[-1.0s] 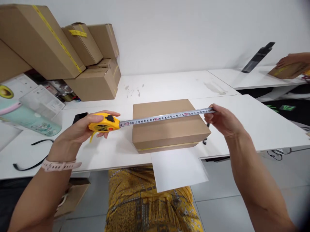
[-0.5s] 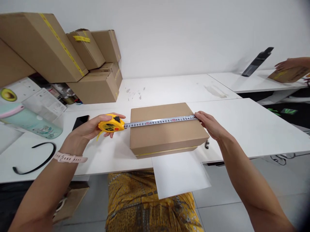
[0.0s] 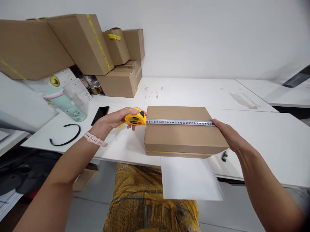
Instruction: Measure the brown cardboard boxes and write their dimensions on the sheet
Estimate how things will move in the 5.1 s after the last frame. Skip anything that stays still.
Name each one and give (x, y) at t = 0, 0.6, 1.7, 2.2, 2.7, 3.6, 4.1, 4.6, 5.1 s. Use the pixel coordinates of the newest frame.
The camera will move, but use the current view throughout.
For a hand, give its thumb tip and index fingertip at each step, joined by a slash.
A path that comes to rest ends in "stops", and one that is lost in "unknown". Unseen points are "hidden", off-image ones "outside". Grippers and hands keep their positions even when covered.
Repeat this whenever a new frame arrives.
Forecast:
yellow tape measure: (137, 117) (188, 216) (199, 204) (137, 169) (145, 159) (188, 189) (186, 180) (184, 181) (170, 188)
brown cardboard box with yellow tape: (183, 131) (183, 131) (183, 131) (181, 130) (182, 120) (183, 118) (181, 117) (181, 117) (182, 131)
left hand: (140, 114)/(147, 117) outside/(199, 188) outside/(203, 186) (142, 179)/(141, 148) (157, 172)/(152, 134) (202, 225)/(192, 180) (194, 213)/(188, 175) (191, 218)/(186, 177) (175, 210)/(172, 172)
right hand: (212, 119)/(207, 129) (192, 94)/(192, 103) (192, 90)/(189, 96) (230, 136)/(218, 126) (210, 101)/(203, 103) (201, 101)/(185, 94) (199, 100)/(183, 95) (196, 102)/(183, 94) (185, 133)/(188, 116)

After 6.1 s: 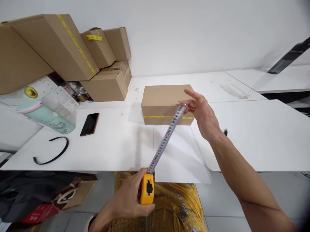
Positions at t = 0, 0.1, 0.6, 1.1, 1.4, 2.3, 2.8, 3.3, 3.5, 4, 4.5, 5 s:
yellow tape measure: (147, 189) (150, 192) (152, 171) (134, 138) stops
white sheet of paper: (178, 152) (178, 152) (178, 152) (178, 152) (180, 152) (181, 161) (184, 164) (187, 161) (187, 163) (186, 160) stops
black and clear pen: (225, 134) (225, 134) (225, 134) (226, 134) (223, 135) (193, 130) (190, 126) (185, 128) (187, 126) (182, 122) (180, 123) (181, 124)
left hand: (150, 206)/(152, 179) (151, 211)/(155, 180) (157, 181)/(153, 159) (138, 143)/(136, 133) (168, 177)/(168, 148) (171, 203)/(175, 168) (174, 214)/(177, 169) (183, 186)/(180, 151) (188, 174)/(181, 148) (182, 160)/(176, 142) stops
right hand: (197, 103)/(182, 95) (202, 109)/(186, 105) (181, 154)/(176, 147) (222, 138)/(222, 133) (227, 139)/(225, 132) (193, 130)/(184, 125) (185, 123)/(176, 114) (179, 120)/(174, 125) (174, 122)/(174, 130) (171, 127)/(173, 129) (169, 129)/(175, 132) (170, 130)/(175, 132)

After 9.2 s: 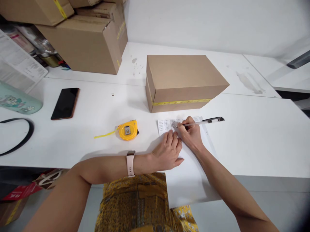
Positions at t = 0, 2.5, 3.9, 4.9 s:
yellow tape measure: (127, 131) hidden (125, 66) (133, 70)
black and clear pen: (201, 122) (207, 133) stops
left hand: (183, 159)/(179, 139) (125, 204)/(144, 187) (138, 49)/(137, 61) (147, 54)/(144, 65)
right hand: (178, 124)/(183, 127) (225, 125)/(217, 113) (241, 50)/(234, 60) (212, 67)/(215, 76)

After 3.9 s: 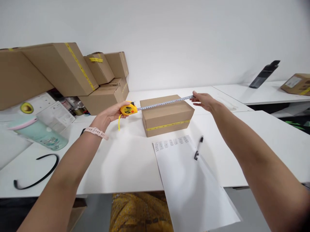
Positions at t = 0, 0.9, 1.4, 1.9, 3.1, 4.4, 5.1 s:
yellow tape measure: (128, 110) (133, 111) (133, 114) (152, 154) (165, 129) (173, 133) (171, 135)
left hand: (133, 103)/(134, 107) (138, 104)/(138, 108) (137, 108)/(137, 111) (157, 153)/(162, 142) (167, 116)/(166, 124) (177, 121)/(172, 126) (177, 124)/(171, 128)
right hand: (193, 92)/(192, 97) (182, 102)/(186, 106) (183, 102)/(188, 106) unknown

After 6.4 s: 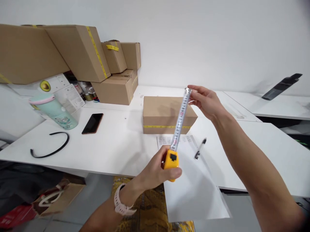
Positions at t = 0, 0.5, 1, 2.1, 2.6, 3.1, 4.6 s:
yellow tape measure: (171, 164) (141, 132) (139, 104) (170, 134) (174, 137) (171, 137) (163, 207)
brown cardboard box with yellow tape: (168, 115) (168, 116) (171, 104) (169, 101) (169, 101) (169, 101) (168, 112)
left hand: (183, 170)/(176, 157) (147, 128)/(144, 124) (144, 95)/(143, 98) (180, 130)/(173, 129) (184, 133)/(175, 131) (181, 133)/(173, 131) outside/(161, 178)
right hand: (190, 92)/(186, 89) (193, 112)/(191, 108) (187, 90)/(189, 92) (183, 87)/(175, 84) (183, 89)/(173, 86) (182, 87)/(174, 86) (182, 168)/(177, 167)

